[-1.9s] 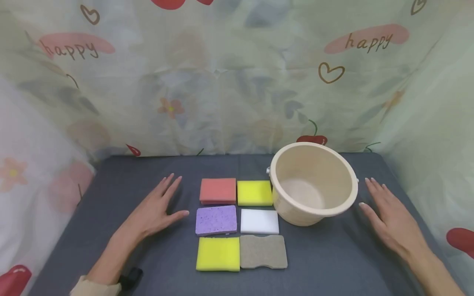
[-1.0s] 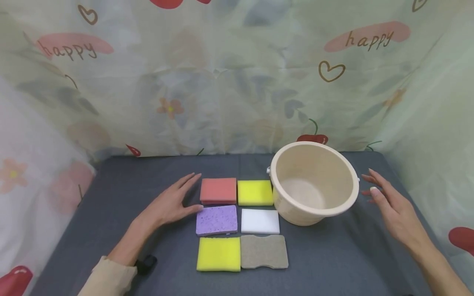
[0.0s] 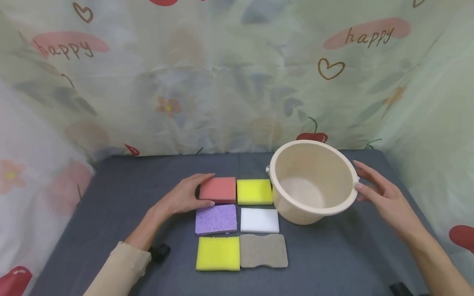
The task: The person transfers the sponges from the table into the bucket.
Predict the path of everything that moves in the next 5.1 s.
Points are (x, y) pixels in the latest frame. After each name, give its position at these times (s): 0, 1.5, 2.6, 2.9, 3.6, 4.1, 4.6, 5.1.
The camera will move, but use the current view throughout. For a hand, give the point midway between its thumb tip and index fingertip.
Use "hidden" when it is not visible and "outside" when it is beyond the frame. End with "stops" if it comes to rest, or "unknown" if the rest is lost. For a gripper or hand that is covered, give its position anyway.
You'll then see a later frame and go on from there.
coral red sponge: (218, 190) (215, 183) (228, 167) (240, 164) (264, 153) (284, 151) (295, 154) (307, 155)
left hand: (215, 187) (216, 181) (228, 165) (240, 160) (263, 150) (281, 148) (292, 150) (303, 153)

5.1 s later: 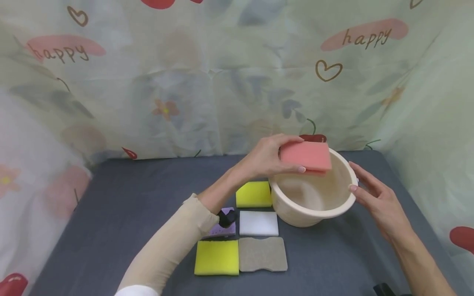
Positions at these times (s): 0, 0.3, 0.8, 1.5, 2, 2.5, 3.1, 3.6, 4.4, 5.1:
coral red sponge: (305, 157) (312, 162) (317, 163) (318, 167) (317, 175) (316, 176) (303, 194) stops
left hand: (301, 155) (307, 158) (313, 162) (316, 164) (314, 168) (312, 171) (317, 169) (314, 167) (282, 165) (250, 178)

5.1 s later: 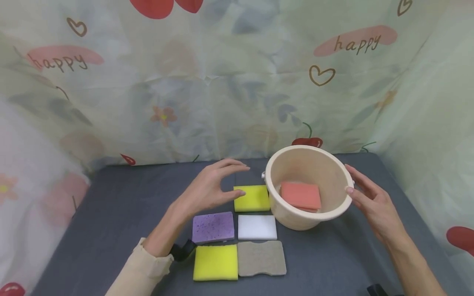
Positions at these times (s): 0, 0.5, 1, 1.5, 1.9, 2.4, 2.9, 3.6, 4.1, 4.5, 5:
purple sponge: (213, 227) (213, 227) (213, 227) (213, 227) (213, 227) (213, 227) (212, 222) (208, 217) (205, 213) (209, 207) (214, 179)
left hand: (247, 181) (229, 192) (215, 204) (205, 218) (205, 223) (207, 224) (212, 220) (208, 210) (210, 201) (214, 196) (220, 189)

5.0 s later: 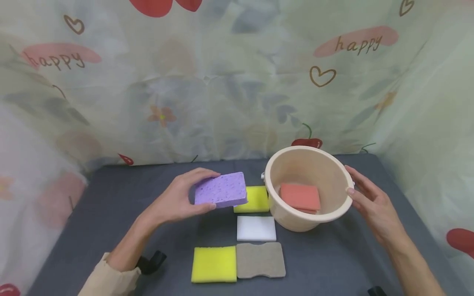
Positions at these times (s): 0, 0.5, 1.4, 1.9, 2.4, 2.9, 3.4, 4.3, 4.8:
purple sponge: (221, 191) (241, 182) (273, 177) (287, 175) (300, 176) (309, 180) (312, 184) (306, 197) (300, 201)
left hand: (220, 189) (238, 182) (269, 174) (282, 171) (295, 173) (304, 179) (305, 182) (308, 189) (308, 186)

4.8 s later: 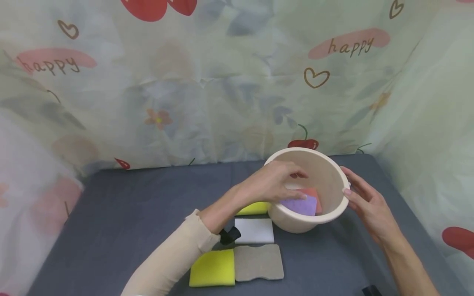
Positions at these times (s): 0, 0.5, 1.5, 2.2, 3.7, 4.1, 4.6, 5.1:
left hand: (304, 186) (291, 179) (260, 195) (235, 216) (219, 256) (215, 262) (216, 263) (214, 256)

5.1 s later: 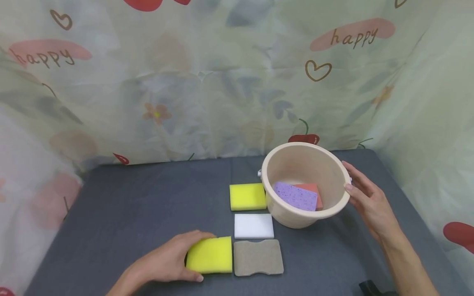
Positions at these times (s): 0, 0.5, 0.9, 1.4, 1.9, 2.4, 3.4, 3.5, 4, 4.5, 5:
yellow sponge: (209, 255) (214, 244) (219, 234) (225, 218) (233, 196) (243, 179) (271, 160) (273, 158) (285, 150) (300, 155) (308, 158)
left hand: (213, 252) (216, 240) (220, 232) (227, 217) (233, 195) (242, 180) (266, 155) (267, 154) (278, 146) (291, 150) (298, 151)

